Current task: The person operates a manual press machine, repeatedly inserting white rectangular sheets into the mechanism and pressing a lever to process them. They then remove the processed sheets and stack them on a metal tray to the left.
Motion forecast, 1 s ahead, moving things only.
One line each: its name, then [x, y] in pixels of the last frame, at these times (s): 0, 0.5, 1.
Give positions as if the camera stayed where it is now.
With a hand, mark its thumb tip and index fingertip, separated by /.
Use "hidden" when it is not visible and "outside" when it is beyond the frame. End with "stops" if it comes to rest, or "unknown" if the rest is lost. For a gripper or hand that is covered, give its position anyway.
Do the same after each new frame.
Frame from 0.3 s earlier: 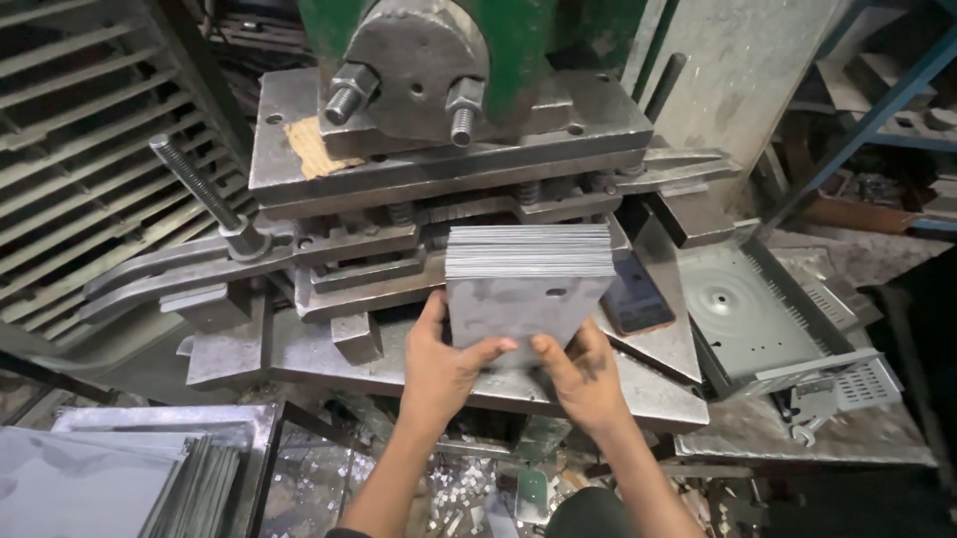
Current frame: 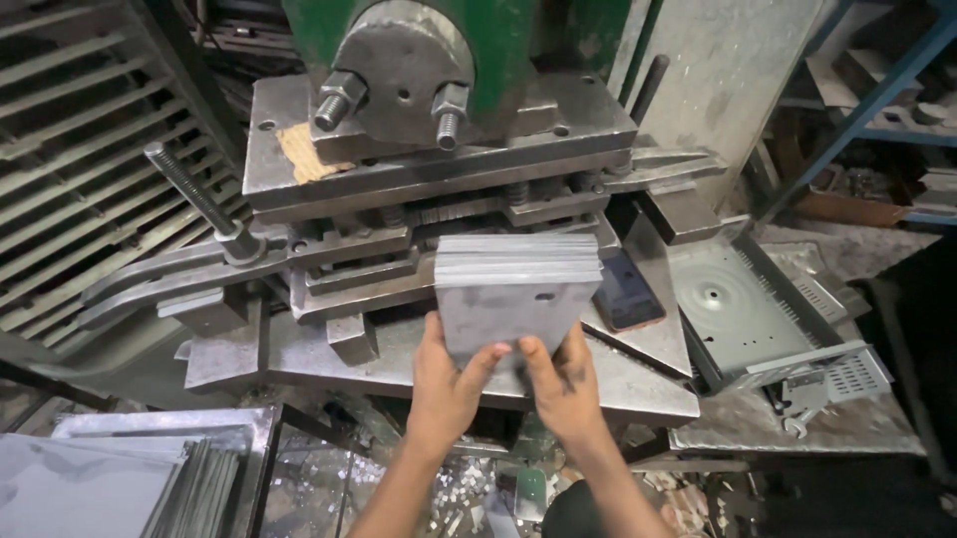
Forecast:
stack of white rectangular metal sheets: [516, 296] [492, 419] [495, 419]
left hand: [506, 346]/[473, 324] [482, 450]/[465, 470] [484, 420]/[453, 466]
right hand: [523, 344]/[523, 322] [523, 435]/[551, 466] [527, 437]/[523, 439]

